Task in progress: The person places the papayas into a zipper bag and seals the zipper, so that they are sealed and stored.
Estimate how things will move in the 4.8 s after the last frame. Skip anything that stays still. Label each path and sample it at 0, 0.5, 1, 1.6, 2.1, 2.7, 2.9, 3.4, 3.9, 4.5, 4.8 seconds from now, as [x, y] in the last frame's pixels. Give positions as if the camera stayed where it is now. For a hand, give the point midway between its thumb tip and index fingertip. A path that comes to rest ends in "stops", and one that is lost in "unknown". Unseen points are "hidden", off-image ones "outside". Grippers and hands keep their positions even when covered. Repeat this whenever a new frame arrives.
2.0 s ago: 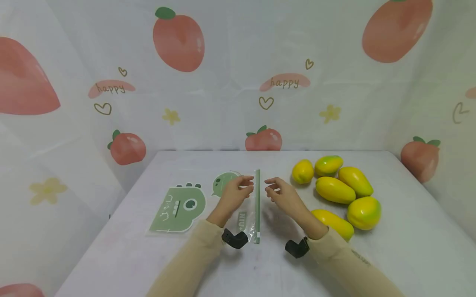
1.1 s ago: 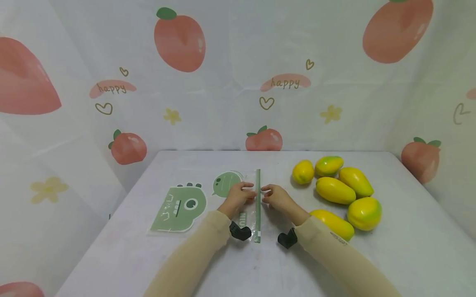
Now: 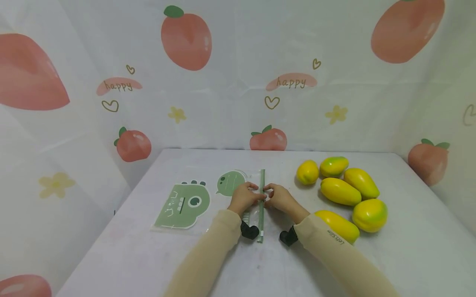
clear zipper bag with green dinosaur print: [212, 202] [212, 202] [212, 201] [212, 201] [211, 201] [213, 201] [214, 201] [223, 203] [224, 203] [216, 202] [216, 202]
left hand: [260, 194] [259, 195] [256, 194] [259, 197] [258, 196] [259, 187] [252, 184] [231, 180] [232, 179] [243, 177] [246, 178]
right hand: [263, 199] [262, 198] [262, 198] [262, 198] [261, 200] [260, 197] [262, 196] [273, 192] [271, 191] [264, 186] [262, 184]

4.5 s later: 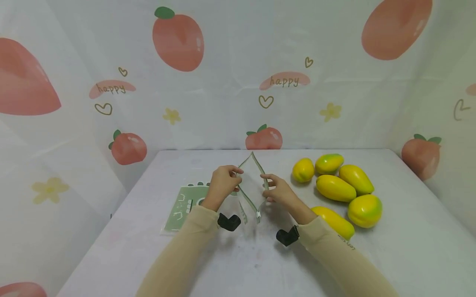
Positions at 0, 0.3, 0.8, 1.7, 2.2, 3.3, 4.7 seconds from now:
yellow-green papaya: [332, 222] [332, 222] [332, 222] [332, 222] [332, 222] [328, 223] [283, 186]
right hand: [260, 185] [258, 183] [256, 180] [299, 159] [329, 170] [322, 222] [280, 187]

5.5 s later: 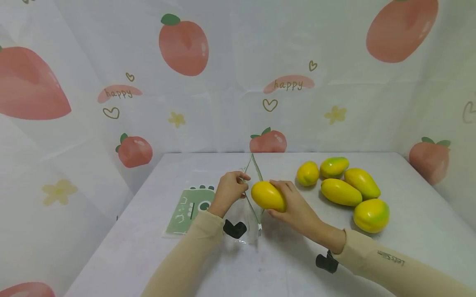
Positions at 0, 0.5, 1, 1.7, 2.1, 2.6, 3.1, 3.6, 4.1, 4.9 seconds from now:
yellow-green papaya: [271, 196] [269, 199] [268, 196] [267, 194] [264, 194] [261, 195] [257, 197] [251, 200] [249, 195] [250, 196]
left hand: [246, 184] [247, 184] [247, 182] [247, 179] [248, 177] stops
right hand: [268, 197] [268, 199] [268, 195] [270, 191] [270, 188] [269, 189] [265, 189] [262, 190] [266, 188] [306, 165]

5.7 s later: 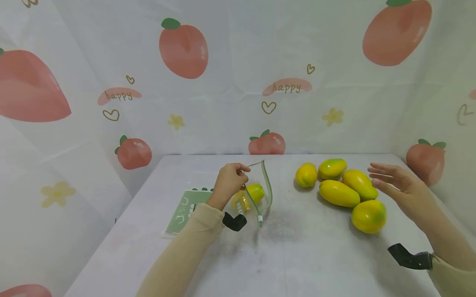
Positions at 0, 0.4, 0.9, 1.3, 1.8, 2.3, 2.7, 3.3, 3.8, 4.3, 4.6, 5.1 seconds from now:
yellow-green papaya: [369, 216] [369, 216] [369, 216] [372, 217] [373, 219] [375, 220] [376, 214] [353, 198] [325, 193] [294, 200] [282, 202] [273, 201]
right hand: [372, 175] [382, 191] [382, 210] [371, 207] [373, 210] [376, 211] [377, 205] [353, 195] [325, 190] [293, 199] [281, 201] [272, 202]

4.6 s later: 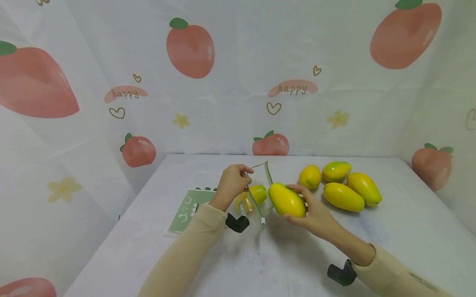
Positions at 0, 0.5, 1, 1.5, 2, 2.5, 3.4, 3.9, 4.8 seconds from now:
yellow-green papaya: [287, 202] [278, 202] [274, 202] [269, 201] [265, 201] [261, 202] [257, 203] [253, 205] [252, 207]
right hand: [285, 202] [276, 203] [277, 201] [274, 199] [271, 198] [269, 198] [264, 198] [262, 196] [270, 191]

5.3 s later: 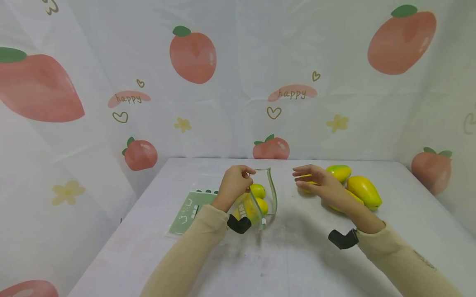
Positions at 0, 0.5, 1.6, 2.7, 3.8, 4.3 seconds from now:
yellow-green papaya: [344, 201] [344, 201] [344, 201] [344, 201] [344, 198] [344, 183]
right hand: [295, 178] [335, 167] [357, 185] [343, 191] [340, 193] [343, 178]

